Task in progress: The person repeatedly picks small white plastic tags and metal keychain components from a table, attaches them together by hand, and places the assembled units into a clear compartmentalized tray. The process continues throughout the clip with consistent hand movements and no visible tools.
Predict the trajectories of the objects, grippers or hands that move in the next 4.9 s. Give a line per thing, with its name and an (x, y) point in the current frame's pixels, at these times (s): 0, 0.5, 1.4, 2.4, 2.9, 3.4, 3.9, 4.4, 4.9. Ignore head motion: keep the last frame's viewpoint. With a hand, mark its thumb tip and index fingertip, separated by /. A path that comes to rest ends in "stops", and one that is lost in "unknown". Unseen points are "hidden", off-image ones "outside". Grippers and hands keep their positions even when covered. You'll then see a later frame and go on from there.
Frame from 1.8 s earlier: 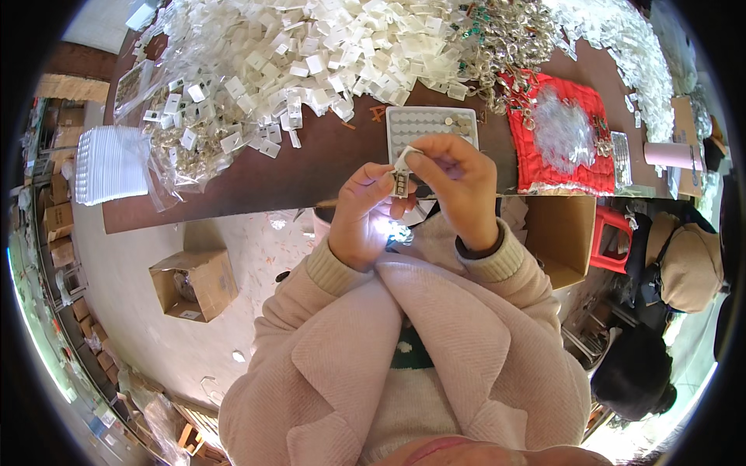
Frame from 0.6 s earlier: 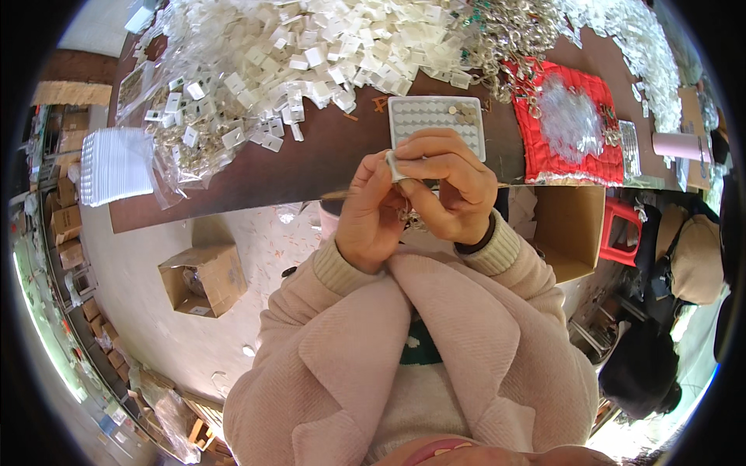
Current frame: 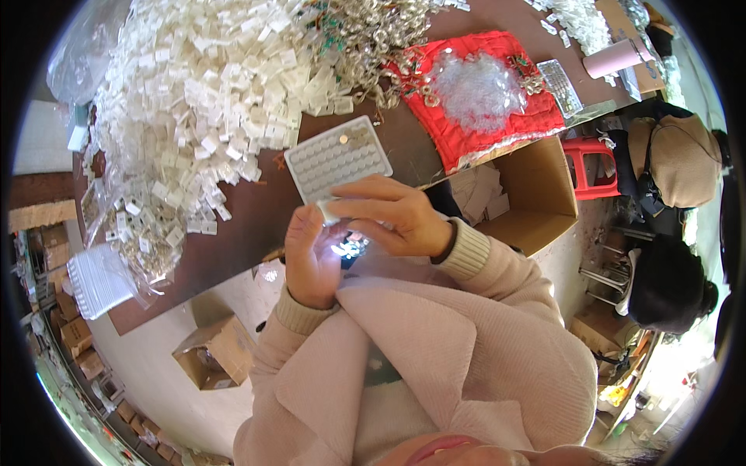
white plastic battery case with LED charm: (328, 213) (325, 208) (340, 215) (345, 216) (333, 209) (333, 215) (326, 217) (298, 223) (270, 231)
clear LED charm with small circuit board: hidden hidden hidden hidden (403, 89) (404, 97) (396, 138) (324, 199) (321, 207)
left hand: (308, 213)/(321, 203) (308, 209)/(319, 206) (318, 215)/(331, 208) (333, 221)/(330, 206) (320, 204)/(336, 190) (327, 207)/(339, 197) (335, 212)/(346, 198) (314, 209)/(311, 196) (282, 208)/(275, 200)
right hand: (355, 225)/(337, 206) (463, 134)/(467, 125) (447, 141)/(439, 128) (360, 204)/(352, 201) (421, 95)/(414, 81) (430, 105)/(428, 93) (408, 132)/(401, 100) (338, 207)/(322, 187) (337, 205)/(322, 198)

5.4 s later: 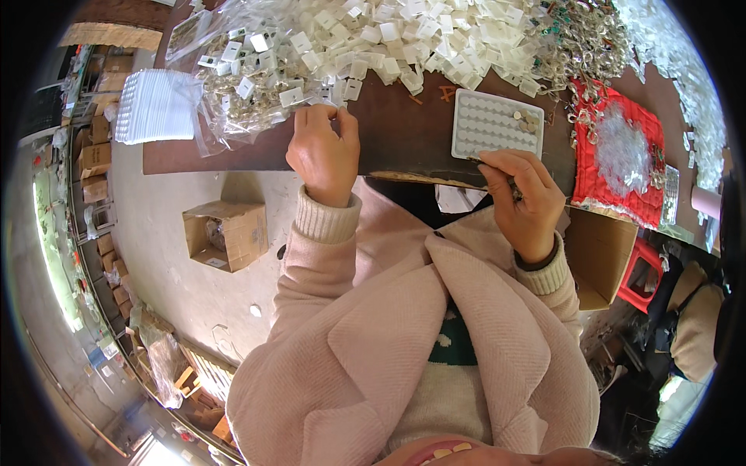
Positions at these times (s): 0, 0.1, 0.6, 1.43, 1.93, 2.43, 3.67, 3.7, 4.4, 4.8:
clear LED charm with small circuit board: (476, 158) (470, 158) (463, 167) (465, 164) (453, 161) (451, 182) (462, 192) (461, 192) (465, 196) (465, 201)
white hinged plastic battery case: (328, 107) (330, 112) (446, 180) (448, 151) (443, 137) (440, 128) (449, 135) (449, 134) (467, 138) (472, 144)
left hand: (344, 112)/(336, 116) (340, 113)/(333, 119) (441, 181)/(440, 170) (455, 171)/(445, 146) (444, 166)/(432, 149) (435, 152)/(423, 137) (440, 153)/(439, 140) (438, 151)/(437, 138) (451, 153)/(456, 136) (456, 164)/(458, 145)
right hand: (488, 165)/(490, 155) (484, 165)/(484, 154) (476, 171)/(479, 158) (480, 172)/(480, 158) (467, 179)/(467, 158) (462, 172)/(467, 146) (519, 147)/(522, 127) (534, 136)/(535, 119) (508, 143)/(508, 134) (486, 166)/(488, 153)

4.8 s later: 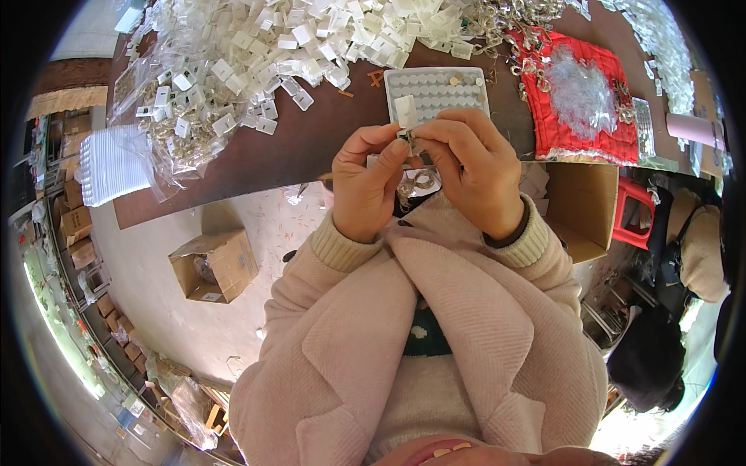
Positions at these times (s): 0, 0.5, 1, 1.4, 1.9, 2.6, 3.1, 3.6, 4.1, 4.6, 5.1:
clear LED charm with small circuit board: (415, 183) (412, 186) (414, 184) (417, 182) (410, 192) (409, 199) (411, 197) (409, 181) (422, 193) (429, 191) (428, 195)
white hinged plastic battery case: (407, 123) (411, 128) (411, 125) (410, 122) (412, 130) (413, 145) (399, 142) (393, 140) (411, 142) (421, 145) (423, 148)
left hand: (397, 148)/(395, 128) (396, 145)/(399, 129) (396, 140)/(400, 128) (395, 139)/(398, 125) (395, 141)/(400, 129) (391, 146)/(408, 131) (381, 140)/(406, 127) (387, 136)/(401, 130) (390, 137)/(408, 129) (403, 138)/(417, 132) (405, 137)/(421, 136)
right hand: (427, 142)/(423, 128) (430, 144)/(425, 133) (444, 133)/(437, 116) (478, 105)/(476, 94) (427, 148)/(425, 131) (420, 146)/(418, 125) (419, 154)/(409, 138) (443, 360)/(438, 346) (554, 141)/(551, 132) (556, 124)/(560, 116) (553, 142)/(557, 135)

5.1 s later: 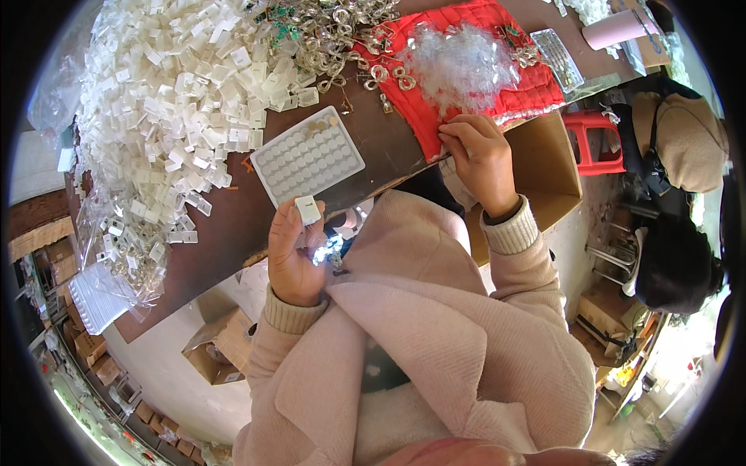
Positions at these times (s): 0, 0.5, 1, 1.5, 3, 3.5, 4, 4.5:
clear LED charm with small circuit board: (329, 249) (332, 252) (331, 252) (315, 265) hidden hidden hidden hidden
white hinged plastic battery case: (308, 210) (310, 210) (314, 210) (308, 222) (274, 207) (264, 229) (221, 235) hidden
clear LED charm with small circuit board: hidden hidden hidden hidden (294, 161) (282, 203) (293, 197) (311, 185)
left hand: (286, 208)/(303, 198) (294, 215)/(300, 192) (297, 216)/(308, 196) (297, 220)/(298, 205) (293, 195)/(287, 182) (278, 214)/(280, 209) (227, 213)/(216, 202) (205, 211)/(198, 209)
right hand: (447, 133)/(447, 124) (446, 125)/(447, 115) (408, 139)/(399, 129) (337, 217)/(296, 208) (317, 158)/(288, 144) (294, 203)/(277, 190) (306, 195)/(293, 189) (310, 170)/(297, 162)

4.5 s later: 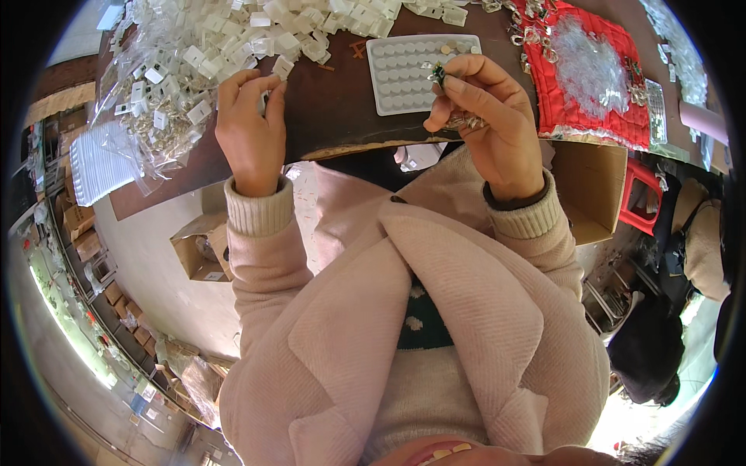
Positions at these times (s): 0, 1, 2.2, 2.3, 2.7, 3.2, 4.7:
clear LED charm with small circuit board: (450, 99) (393, 156) (381, 162) (379, 160) (371, 165) (389, 160) (401, 163)
white hinged plastic battery case: (280, 71) (368, 100) (349, 99) (349, 101) (339, 98) (368, 98) (395, 92)
left hand: (278, 83)/(271, 77) (382, 130)/(373, 106) (361, 129)/(337, 117) (362, 130)/(337, 121) (342, 132)/(328, 117) (358, 119)/(355, 105) (380, 112)/(384, 99)
right hand: (458, 83)/(443, 69) (415, 121)/(414, 105) (393, 132)/(393, 106) (398, 131)/(398, 105) (375, 128)/(380, 103) (423, 119)/(412, 98) (418, 117)/(401, 96)

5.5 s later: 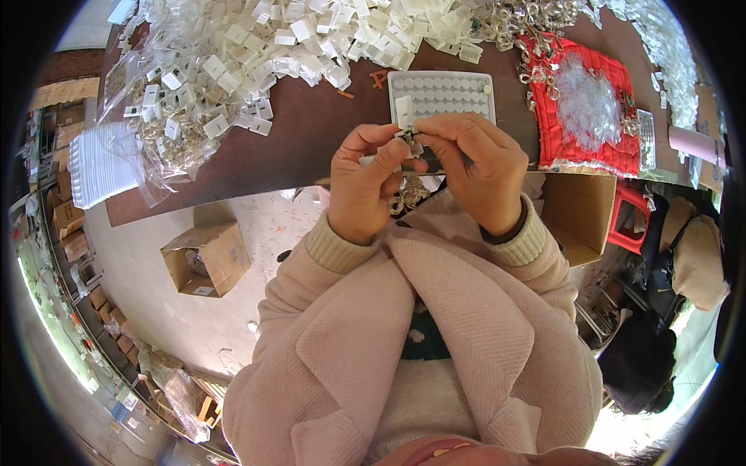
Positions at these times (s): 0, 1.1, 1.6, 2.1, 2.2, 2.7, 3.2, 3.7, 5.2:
clear LED charm with small circuit board: (407, 195) (408, 208) (411, 211) (421, 208) (423, 206) (441, 216) (425, 213) (310, 176) hidden
white hinged plastic battery case: (407, 125) (410, 153) (400, 153) (417, 151) (418, 151) (448, 165) (437, 166) (296, 118) hidden
left hand: (391, 142)/(393, 129) (386, 145)/(404, 138) (376, 153)/(404, 143) (400, 145)/(409, 137) (404, 146)/(411, 137) (431, 163)/(435, 147) (423, 164)/(423, 151) (286, 143)/(278, 123) (436, 191)/(438, 168)
right hand: (431, 135)/(429, 126) (424, 171)/(419, 155) (414, 177)/(415, 152) (567, 145)/(575, 138) (562, 145)/(570, 139) (470, 164)/(475, 158) (463, 161)/(462, 151) (455, 152)/(456, 131) (495, 148)/(488, 131)

